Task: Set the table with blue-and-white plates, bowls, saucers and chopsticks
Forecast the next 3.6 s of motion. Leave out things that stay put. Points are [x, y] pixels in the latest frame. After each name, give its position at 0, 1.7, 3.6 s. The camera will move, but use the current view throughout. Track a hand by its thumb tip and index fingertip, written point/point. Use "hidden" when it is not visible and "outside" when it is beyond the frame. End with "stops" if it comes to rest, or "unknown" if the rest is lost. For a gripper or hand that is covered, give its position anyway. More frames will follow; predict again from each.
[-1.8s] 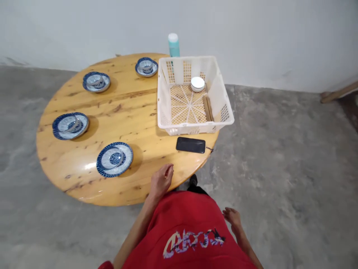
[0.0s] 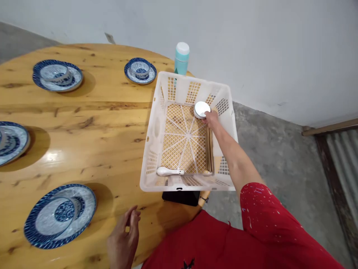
stack of white saucers: [202, 110] [199, 112] [66, 143]
left hand: [136, 213]/[136, 208] [122, 206]/[122, 200] [75, 141]/[85, 139]
right hand: [205, 113]/[206, 111] [201, 115]/[202, 111] [98, 139]/[97, 137]

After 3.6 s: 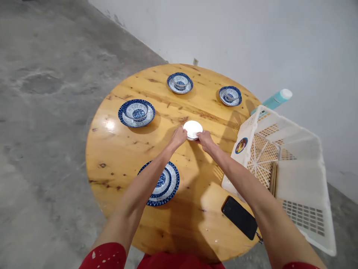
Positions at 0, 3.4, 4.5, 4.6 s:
right hand: [196, 134]/[196, 132] outside/[214, 259] outside outside

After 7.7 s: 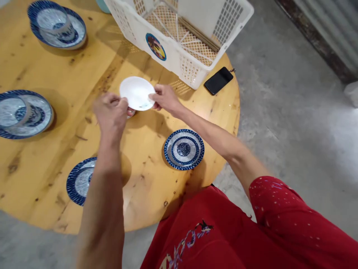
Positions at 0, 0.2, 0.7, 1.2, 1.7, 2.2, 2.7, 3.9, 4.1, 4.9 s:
small white saucer: [137, 93] [186, 102] [208, 125] [203, 122] [202, 121] [202, 122] stops
small white saucer: hidden hidden hidden hidden hidden hidden [118, 107] [143, 179] [142, 180] [141, 177]
left hand: [128, 102]/[129, 104] [166, 111]/[166, 114] [170, 128]/[171, 130] [164, 132]/[166, 134] [160, 133]/[162, 134] [144, 132]/[147, 134] [109, 115]/[111, 118] [135, 187]/[140, 188] [135, 190]/[139, 190] [133, 188]/[137, 188]
right hand: [149, 97]/[152, 98] [192, 105]/[193, 107] [215, 126]/[213, 127] [209, 122]/[207, 123] [209, 122]/[207, 123] [209, 122]/[209, 123] [194, 103]/[195, 102] [150, 172]/[153, 174] [151, 175]/[153, 177] [149, 174]/[151, 173]

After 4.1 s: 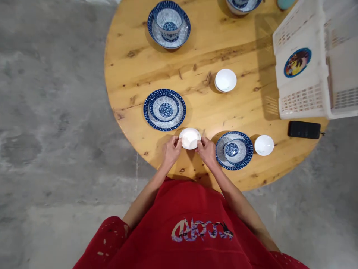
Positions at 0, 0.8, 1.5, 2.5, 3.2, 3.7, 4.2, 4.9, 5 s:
small white saucer: hidden hidden hidden hidden [225, 82] [235, 80] [199, 163] [143, 182] [102, 173]
left hand: [181, 139]/[181, 142] [179, 137]/[180, 140] [180, 136]/[180, 139] [203, 84]/[200, 88] unknown
right hand: [198, 141]/[196, 144] [196, 139]/[194, 140] [196, 139]/[194, 140] [234, 92]/[232, 93] [231, 88]/[231, 88] [244, 84]/[241, 88] [207, 169]/[203, 170] [153, 185]/[154, 187] [114, 175]/[116, 178]

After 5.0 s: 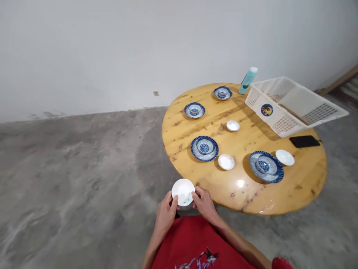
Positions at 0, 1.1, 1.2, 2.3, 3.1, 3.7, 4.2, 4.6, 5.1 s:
small white saucer: [183, 192] [176, 130] [177, 129] [189, 123] [189, 122] [190, 122] [190, 123] [191, 121] [193, 122]
left hand: [178, 196]/[179, 199] [171, 131]/[171, 134] [172, 130]/[173, 133] [187, 116]/[186, 120] [186, 112]/[185, 115] [187, 111]/[186, 114] [187, 113]/[187, 115] [188, 119]/[185, 122] [189, 122]/[186, 124]
right hand: [192, 193]/[191, 197] [180, 137]/[178, 139] [181, 136]/[179, 138] [187, 128]/[187, 130] [187, 128]/[186, 129] [187, 128]/[187, 130] [188, 129]/[187, 129] [190, 128]/[190, 129] [192, 128]/[193, 129]

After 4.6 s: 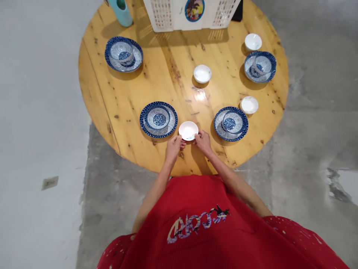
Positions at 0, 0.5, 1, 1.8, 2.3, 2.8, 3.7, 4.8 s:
small white saucer: [202, 73] [202, 73] [202, 73] [202, 73] [202, 74] [186, 80] [133, 86] [137, 87]
left hand: [182, 135]/[184, 141] [185, 134]/[186, 140] [185, 134]/[187, 140] [183, 147]/[185, 151] [182, 147]/[185, 151] [161, 105]/[164, 109] [126, 87]/[127, 89] unknown
right hand: [196, 135]/[194, 135] [196, 132]/[194, 131] [196, 132]/[193, 131] [211, 111]/[209, 113] [208, 79]/[206, 83] [194, 85]/[192, 86] [144, 90]/[144, 92] [145, 89]/[146, 92]

